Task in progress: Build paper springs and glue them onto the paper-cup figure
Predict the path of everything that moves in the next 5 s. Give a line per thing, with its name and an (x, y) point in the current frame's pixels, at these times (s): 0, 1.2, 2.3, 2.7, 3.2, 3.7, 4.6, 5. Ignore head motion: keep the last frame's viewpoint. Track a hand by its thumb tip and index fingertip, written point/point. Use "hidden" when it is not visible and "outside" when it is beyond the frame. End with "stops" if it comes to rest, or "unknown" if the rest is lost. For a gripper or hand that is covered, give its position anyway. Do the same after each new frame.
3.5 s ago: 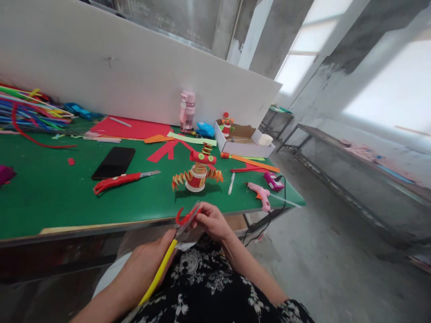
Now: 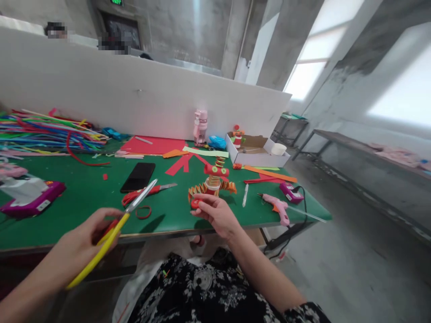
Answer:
red and yellow scissors: (121, 221) (182, 174) stops
red bottle cap: (195, 205) (215, 215) (206, 210) (205, 211) (204, 216) (206, 212) (191, 166) (198, 151)
left hand: (126, 223)/(128, 211) (178, 170)/(182, 168) (207, 215)/(205, 203) (203, 214)/(203, 205) (202, 215)/(202, 213) (200, 211)/(201, 206) (196, 167)/(190, 163) (203, 157)/(201, 157)
right hand: (198, 203)/(194, 196) (213, 219)/(213, 210) (210, 205)/(204, 207) (211, 206)/(206, 207) (209, 215)/(207, 209) (204, 218)/(205, 207) (239, 169)/(232, 168) (220, 167)/(219, 162)

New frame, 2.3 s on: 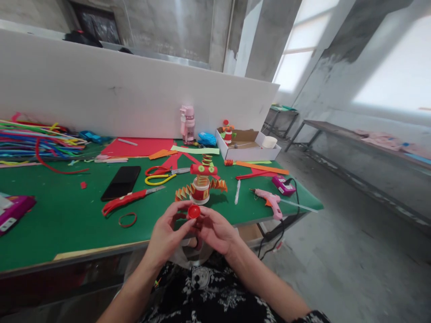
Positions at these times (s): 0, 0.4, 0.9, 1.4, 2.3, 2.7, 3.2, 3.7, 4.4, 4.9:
red bottle cap: (194, 212) (193, 213) (191, 219) (194, 215) (174, 167) (180, 150) hidden hidden hidden hidden
pink hot glue gun: (271, 200) (271, 200) (271, 200) (271, 200) (271, 200) (271, 200) (271, 200) (272, 201) (260, 161) (246, 144)
left hand: (195, 218)/(193, 205) (191, 217)/(190, 207) (190, 218)/(190, 216) (187, 214)/(188, 208) (179, 168)/(173, 164) (186, 156)/(185, 156) (204, 167)/(207, 164) (205, 167)/(203, 163) stops
right hand: (198, 207)/(192, 209) (198, 207)/(194, 209) (197, 217)/(194, 212) (192, 221)/(192, 209) (227, 165)/(220, 164) (206, 165)/(206, 159) (205, 169)/(208, 162) (272, 204)/(280, 210) (257, 163)/(253, 163) (246, 146)/(246, 155)

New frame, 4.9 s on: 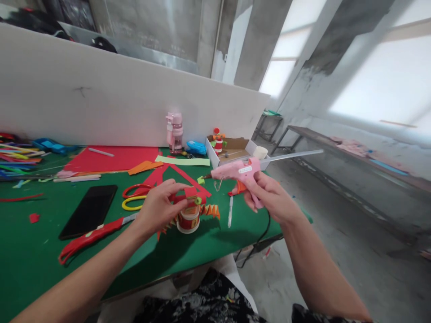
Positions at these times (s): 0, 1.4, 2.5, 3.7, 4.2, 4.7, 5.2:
pink hot glue gun: (242, 175) (223, 183) (231, 186) (265, 205) (260, 209) (268, 211) (268, 211)
white pen: (230, 211) (230, 211) (230, 211) (230, 211) (230, 211) (227, 194) (220, 188)
right hand: (243, 179)/(241, 186) (226, 194)/(239, 206) (230, 187)/(227, 194) (257, 213)/(259, 217) (252, 212)/(256, 219) (234, 205)/(235, 206) (228, 190)/(226, 187)

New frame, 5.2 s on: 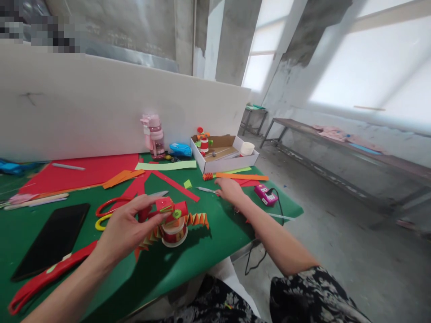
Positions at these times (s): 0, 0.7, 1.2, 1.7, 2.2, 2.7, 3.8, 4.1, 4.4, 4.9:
red bottle cap: (145, 214) (145, 215) (129, 196) (152, 193) (165, 200) (165, 202) (166, 205) (166, 202) (168, 197) (176, 184)
left hand: (170, 211)/(168, 200) (168, 211)/(166, 203) (130, 202)/(144, 187) (157, 192)/(156, 187) (165, 195)/(165, 195) (168, 197)/(169, 198) (169, 199)/(172, 200) (169, 199)/(174, 194) (171, 194)/(176, 183) (167, 188)/(170, 178)
right hand: (216, 191)/(215, 188) (159, 211)/(162, 194) (161, 209)/(164, 196) (160, 210)/(163, 195) (162, 210)/(164, 195) (159, 212)/(163, 199) (160, 214)/(160, 202) (159, 216)/(162, 200) (160, 216)/(166, 194) (164, 211)/(171, 186)

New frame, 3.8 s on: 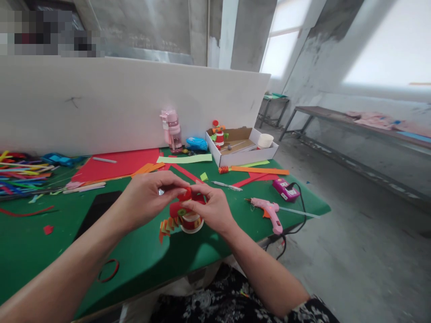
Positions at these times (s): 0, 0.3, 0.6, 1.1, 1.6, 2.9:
red bottle cap: (185, 194) (185, 190) (187, 186) (194, 174) (194, 174) (183, 174)
left hand: (188, 189)/(190, 189) (187, 188)/(192, 184) (189, 183)/(193, 174) (186, 178)/(188, 170) (173, 186)/(176, 176) (179, 189)/(172, 189)
right hand: (179, 202)/(179, 191) (179, 204)/(181, 190) (179, 205)/(185, 184) (183, 200)/(189, 177) (204, 175)/(194, 173) (192, 190)/(197, 187)

